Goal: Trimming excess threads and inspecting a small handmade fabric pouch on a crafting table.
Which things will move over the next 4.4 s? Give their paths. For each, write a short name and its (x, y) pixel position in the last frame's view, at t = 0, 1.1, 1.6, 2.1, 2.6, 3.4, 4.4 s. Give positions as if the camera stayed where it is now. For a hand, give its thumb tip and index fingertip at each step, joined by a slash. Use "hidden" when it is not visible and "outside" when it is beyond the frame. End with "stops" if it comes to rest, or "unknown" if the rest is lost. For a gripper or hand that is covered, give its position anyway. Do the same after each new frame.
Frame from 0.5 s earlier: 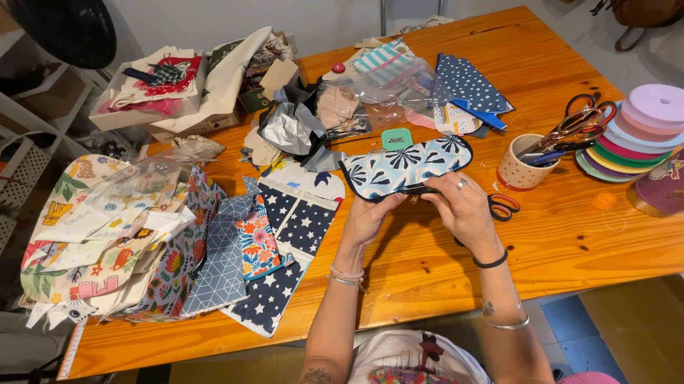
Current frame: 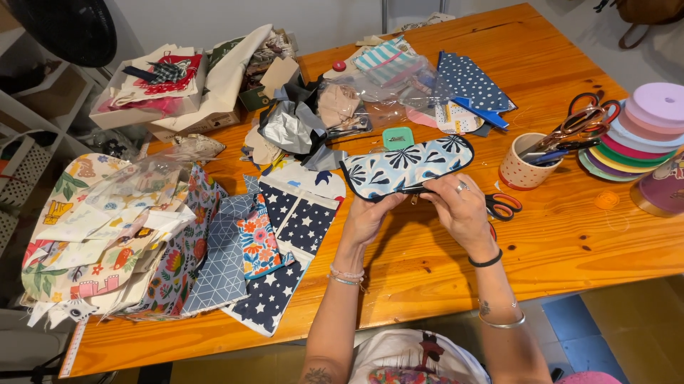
blue and white patterned fabric pouch: (407, 167) (407, 168) (408, 169) (412, 169) (409, 169) (403, 164) (392, 157)
left hand: (403, 200)/(395, 172) (396, 202)/(394, 180) (397, 203)/(399, 189) (379, 184)/(391, 186) (379, 185)/(388, 186) (381, 183)/(390, 183) (391, 188)/(403, 182)
right hand: (422, 193)/(423, 185) (418, 195)/(420, 189) (414, 196)/(415, 189) (412, 195)/(413, 189) (413, 195)/(413, 187) (418, 195)/(420, 185) (407, 191)/(405, 186)

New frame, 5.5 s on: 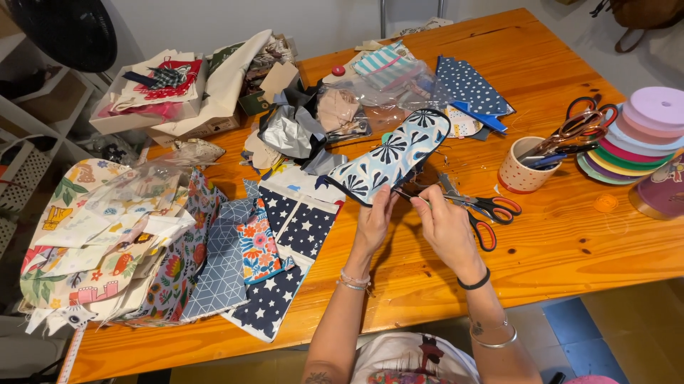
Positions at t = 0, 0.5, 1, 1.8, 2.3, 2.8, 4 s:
small green thread snips: (413, 198) (425, 192) (427, 188) (423, 191) (426, 182) (421, 187) (427, 195)
right hand: (416, 201)/(422, 204) (422, 194)/(431, 198) (423, 190)/(433, 195) (419, 194)/(430, 199) (409, 190)/(416, 188) (411, 188)/(412, 188) (425, 203)/(426, 178)

